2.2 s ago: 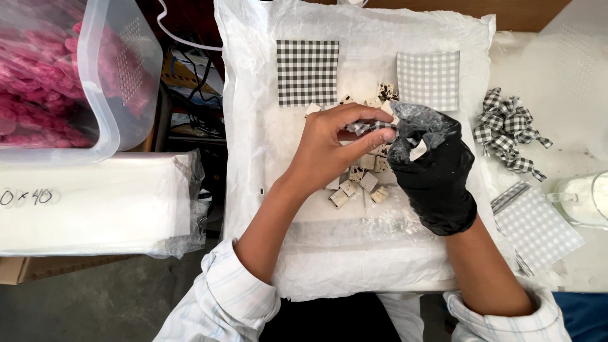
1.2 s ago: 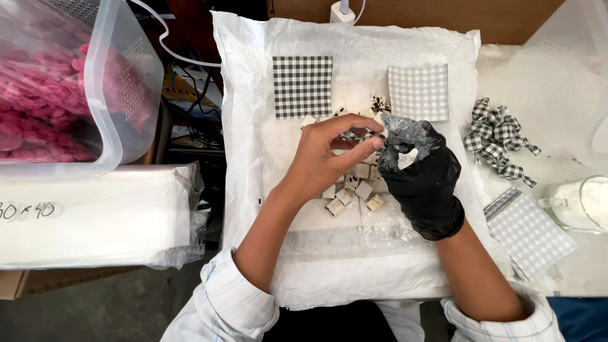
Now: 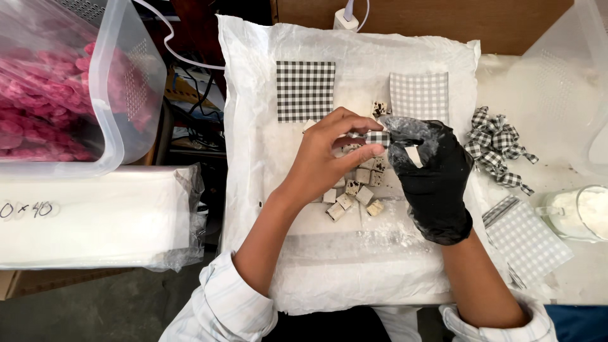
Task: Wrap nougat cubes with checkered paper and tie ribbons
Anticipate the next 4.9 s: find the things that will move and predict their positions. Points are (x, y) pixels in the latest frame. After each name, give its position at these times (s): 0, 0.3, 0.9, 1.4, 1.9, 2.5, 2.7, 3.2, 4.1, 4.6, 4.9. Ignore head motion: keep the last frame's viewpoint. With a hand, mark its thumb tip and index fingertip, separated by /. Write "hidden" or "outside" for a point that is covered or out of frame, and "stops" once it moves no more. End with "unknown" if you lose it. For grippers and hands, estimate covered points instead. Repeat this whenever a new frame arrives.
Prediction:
nougat candy in twisted checkered wrapper: (377, 138) (381, 135) (376, 142) (397, 133) (387, 140) (387, 143) (388, 141) (386, 146) (375, 148) stops
white nougat cube: (413, 156) (420, 156) hidden hidden (418, 156) (412, 158) (410, 159) (405, 160) (402, 163) stops
left hand: (382, 151)/(380, 126) (364, 131)/(371, 127) (361, 131)/(367, 135) (377, 137)/(378, 123) (370, 140)/(370, 138) (368, 143)/(368, 141) (370, 141)/(367, 138) (367, 147)/(371, 145) (356, 148)/(363, 152) (356, 144)/(361, 146) (357, 145)/(360, 145)
right hand: (392, 144)/(412, 128) (405, 138)/(432, 128) (384, 151)/(401, 117) (399, 156)/(389, 136) (395, 165)/(388, 144) (387, 157)/(386, 134) (387, 157)/(388, 134) (386, 166)/(390, 141) (382, 160)/(394, 135) (377, 162)/(392, 137) (377, 163)/(394, 138)

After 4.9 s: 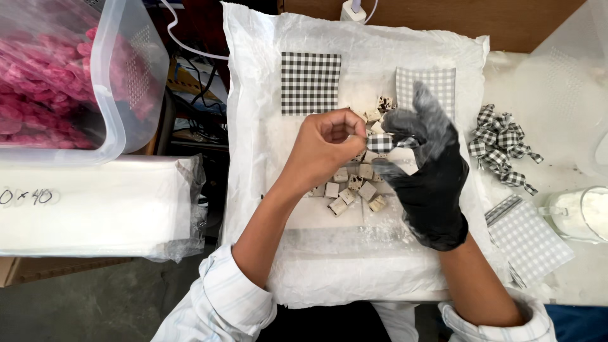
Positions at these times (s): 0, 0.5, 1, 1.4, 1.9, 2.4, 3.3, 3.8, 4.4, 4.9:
nougat candy in twisted checkered wrapper: (380, 143) (379, 144) (377, 144) (379, 146) (381, 141) (381, 134) (383, 135) (361, 127) outside outside
checkered wrapping paper sheet: (310, 84) (310, 84) (310, 84) (310, 84) (310, 84) (310, 84) (310, 84) (310, 84) (310, 84) (323, 74)
left hand: (364, 141)/(367, 140) (364, 145)/(363, 142) (363, 144)/(363, 143) (363, 146)/(365, 144) (372, 138)/(375, 123) (383, 144)/(384, 118) (386, 140)/(385, 122) (353, 155)/(351, 122) (242, 89)/(246, 75) (289, 76)/(276, 66)
right hand: (382, 160)/(400, 135) (383, 157)/(403, 132) (383, 156)/(405, 131) (380, 151)/(404, 127) (381, 150)/(406, 126) (388, 147)/(414, 125) (398, 142)/(412, 121) (362, 140)/(359, 114) (388, 123)/(384, 97) (323, 85)/(338, 49)

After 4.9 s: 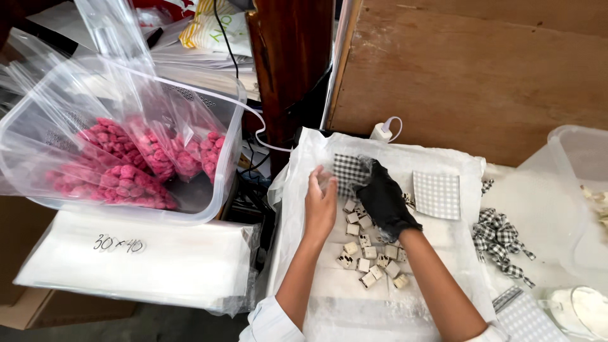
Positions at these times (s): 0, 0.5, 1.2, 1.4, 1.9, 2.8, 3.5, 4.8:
checkered wrapping paper sheet: (351, 174) (355, 184) (368, 200) (379, 215) (387, 202) (388, 207) (393, 208) hidden
checkered wrapping paper sheet: hidden hidden hidden hidden (379, 185) (377, 188) (379, 189) (352, 165)
left hand: (333, 178)/(320, 166) (344, 177)/(337, 168) (354, 187)/(352, 211) (378, 203)/(378, 221) (389, 217)/(386, 197) (387, 212)/(388, 203) (391, 210)/(391, 202) (356, 179)/(329, 153)
right hand: (352, 182)/(364, 158) (361, 180)/(366, 179) (400, 200)/(407, 196) (382, 208)/(394, 206) (387, 210)/(396, 195) (395, 206)/(398, 194) (390, 222)/(400, 195) (404, 205)/(408, 196)

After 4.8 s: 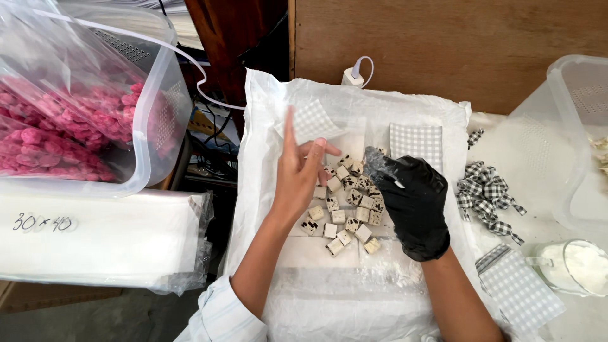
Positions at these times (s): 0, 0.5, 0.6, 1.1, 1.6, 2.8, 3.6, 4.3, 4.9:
checkered wrapping paper sheet: hidden (324, 142) (322, 144) (328, 148) (334, 152) (329, 149) (335, 150) (361, 163) (363, 164)
checkered wrapping paper sheet: (312, 123) (295, 139) stops
white nougat cube: hidden hidden hidden hidden hidden hidden hidden (409, 182) (398, 188)
speckled nougat cube: hidden hidden hidden hidden hidden hidden (396, 191) (385, 162) (373, 166)
left hand: (319, 140)/(290, 111) (316, 140)/(307, 140) (311, 137)/(296, 169) (318, 143)/(313, 172) (323, 144)/(316, 175) (321, 145)/(316, 173) (324, 146)/(322, 177) (347, 152)/(357, 176) (329, 149)/(367, 157)
right hand: (385, 171)/(390, 160) (408, 169)/(392, 157) (393, 176)/(417, 144) (376, 223)/(378, 196) (389, 233)/(377, 200) (395, 194)/(399, 199) (387, 203)/(386, 178) (368, 164)/(398, 155) (360, 169)/(386, 158)

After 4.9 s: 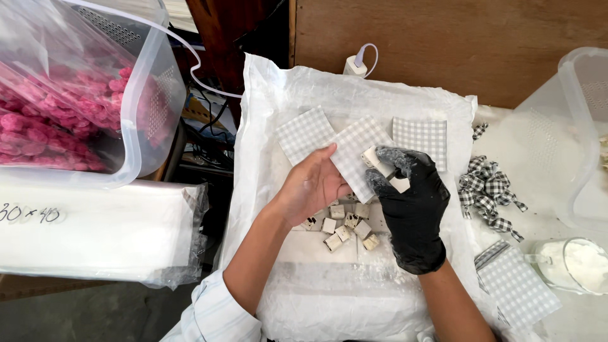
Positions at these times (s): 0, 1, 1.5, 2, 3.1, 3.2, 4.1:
checkered wrapping paper sheet: (366, 158) (362, 147) (345, 129) (357, 142) (377, 156) (374, 148) (366, 142)
white nougat cube: (401, 184) (388, 189) hidden hidden hidden hidden hidden
speckled nougat cube: (376, 161) (371, 172) (336, 141) (347, 153) (372, 162) (368, 158) (370, 157)
left hand: (331, 142)/(370, 151) (350, 169)/(353, 153) (329, 135)/(340, 127) (339, 149)/(353, 144) (367, 165)/(376, 164) (362, 159)/(371, 158) (361, 169)/(369, 160)
right hand: (363, 163)/(390, 153) (346, 178)/(380, 152) (393, 176)/(408, 151) (364, 177)/(386, 171) (370, 173)/(385, 157) (370, 175)/(385, 160) (373, 164)/(397, 154)

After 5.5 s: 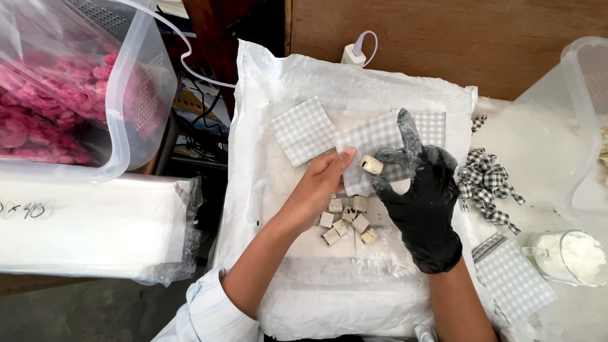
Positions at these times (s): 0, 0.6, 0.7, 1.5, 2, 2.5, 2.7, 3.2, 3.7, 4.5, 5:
checkered wrapping paper sheet: (371, 155) (369, 162) (368, 160) (378, 160) (381, 151) (379, 149) (359, 130) (347, 114) (379, 148) (364, 148) (366, 148)
speckled nougat cube: (372, 164) (369, 166) (371, 164) (378, 163) hidden hidden hidden (338, 125) (374, 154) hidden hidden
left hand: (338, 158)/(352, 170) (336, 156)/(350, 173) (338, 154)/(353, 169) (353, 166)/(374, 158) (359, 169)/(374, 160) (370, 165)/(337, 180) (343, 150)/(351, 144) (336, 132)/(339, 114) (364, 167)/(370, 154) (360, 163)/(368, 149) (356, 161)/(360, 146)
right hand: (375, 168)/(419, 142) (369, 169)/(399, 148) (373, 171)/(397, 149) (373, 172)/(392, 155) (377, 169)/(393, 157) (375, 166)/(387, 160) (351, 184)/(388, 153) (387, 161)/(393, 160) (379, 172)/(403, 138) (356, 171)/(378, 149) (350, 185)/(377, 150)

